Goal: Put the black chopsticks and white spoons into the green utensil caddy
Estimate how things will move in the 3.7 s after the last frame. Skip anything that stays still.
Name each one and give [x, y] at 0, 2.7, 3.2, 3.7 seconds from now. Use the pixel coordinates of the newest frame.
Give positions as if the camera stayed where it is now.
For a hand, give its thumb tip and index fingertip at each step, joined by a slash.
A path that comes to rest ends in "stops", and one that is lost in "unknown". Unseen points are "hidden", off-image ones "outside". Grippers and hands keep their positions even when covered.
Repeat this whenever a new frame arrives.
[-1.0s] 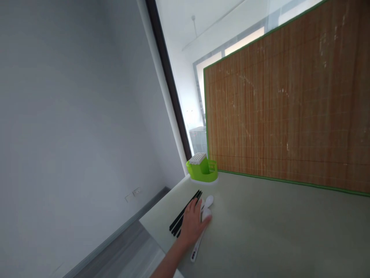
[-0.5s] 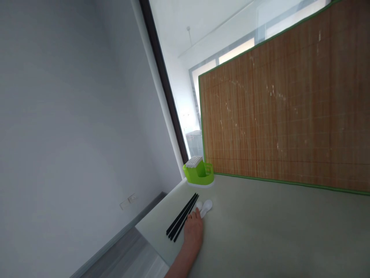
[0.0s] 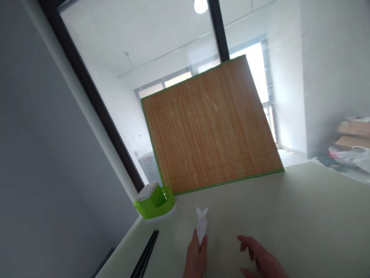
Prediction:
pair of black chopsticks: [145, 256] [140, 276] [140, 277] [164, 272]
white spoon: [201, 229] [264, 247] stops
white spoons: [202, 228] [282, 250] stops
left hand: [203, 239]/[202, 227] outside/[130, 269] outside/[140, 268] [163, 270]/[165, 263]

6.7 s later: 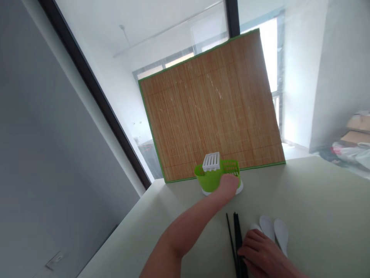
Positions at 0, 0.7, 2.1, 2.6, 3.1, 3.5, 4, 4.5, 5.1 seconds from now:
green utensil caddy: [192, 181] [241, 181] stops
pair of black chopsticks: [239, 246] [239, 246] [243, 266] [250, 273] [249, 268] [250, 266] [252, 262] [236, 210] [234, 211]
right hand: [247, 257]/[240, 259] [247, 254]/[243, 256] [246, 249]/[246, 250] [239, 249]/[246, 246] unknown

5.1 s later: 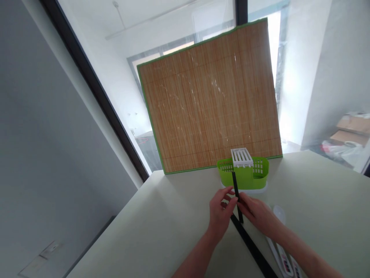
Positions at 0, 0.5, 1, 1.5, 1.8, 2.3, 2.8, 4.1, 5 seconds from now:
pair of black chopsticks: [238, 198] [237, 199] [214, 146] [230, 157] stops
pair of black chopsticks: [251, 247] [251, 247] [251, 247] [251, 247] [251, 247] [251, 247] [251, 247] [242, 234] [238, 233]
left hand: [236, 199]/[233, 189] [238, 194]/[240, 191] [214, 141]/[214, 139] [230, 152]/[229, 151] [229, 154]/[229, 152] [225, 155]/[223, 156] [218, 165]/[214, 163] [227, 221]/[228, 222] [228, 224]/[232, 220]
right hand: [239, 203]/[239, 205] [240, 206]/[238, 205] [250, 204]/[245, 201] [248, 204]/[243, 203] [249, 205]/[243, 204] [248, 205]/[243, 205] [245, 224]/[240, 223] [248, 232]/[244, 227] [245, 229]/[242, 227]

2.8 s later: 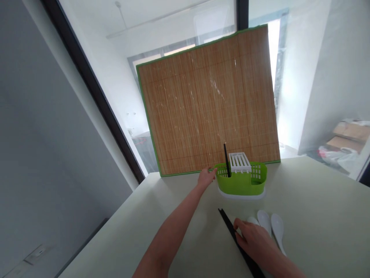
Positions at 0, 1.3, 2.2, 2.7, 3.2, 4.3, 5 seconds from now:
pair of black chopsticks: [239, 243] [239, 246] [238, 245] [237, 245] [236, 242] [203, 202] [201, 213]
left hand: [215, 169]/[211, 167] [223, 229]/[224, 230] [224, 233]/[228, 228] [223, 232]/[229, 221] [227, 224]/[228, 217] [202, 195]/[202, 188] [201, 205]/[203, 200]
right hand: [242, 233]/[236, 232] [244, 241]/[240, 236] [241, 238]/[239, 236] [239, 234]/[238, 234] [236, 231]/[237, 232] [236, 231]/[240, 239] [237, 242]/[238, 246]

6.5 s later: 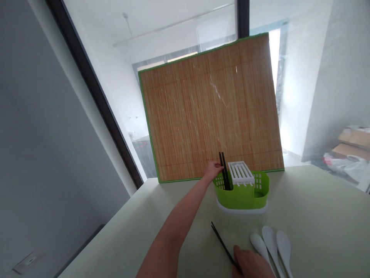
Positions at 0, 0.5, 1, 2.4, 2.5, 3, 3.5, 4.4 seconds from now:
pair of black chopsticks: [230, 257] [228, 238] [235, 237] [208, 161] [213, 161] [221, 171] stops
left hand: [224, 168]/[224, 166] [219, 166]/[218, 164] [227, 210]/[229, 200] [207, 153]/[208, 150] [210, 150]/[211, 149] [222, 166]/[222, 168] [229, 166]/[227, 167] [207, 171]/[208, 171]
right hand: [242, 267]/[236, 263] [236, 251]/[237, 255] [235, 244]/[236, 246] [238, 243]/[234, 233] [236, 246]/[231, 240] [233, 254]/[226, 256] [232, 254]/[226, 257] [255, 226]/[250, 225]

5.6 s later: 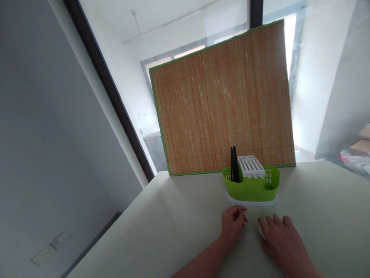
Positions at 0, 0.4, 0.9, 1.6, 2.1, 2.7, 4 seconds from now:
white spoon: [262, 233] [257, 226] [261, 226] [254, 214] [229, 162] [230, 170] [229, 171]
left hand: [244, 212]/[247, 211] [242, 209]/[246, 209] [242, 209]/[246, 209] [244, 199]/[246, 197] [222, 152]/[221, 152] [226, 164]/[224, 167] [235, 209]/[239, 204]
right hand: [270, 234]/[262, 229] [261, 220]/[258, 219] [262, 212]/[261, 206] [258, 217]/[256, 204] [261, 218]/[257, 206] [258, 217]/[252, 210] [276, 221]/[271, 220]

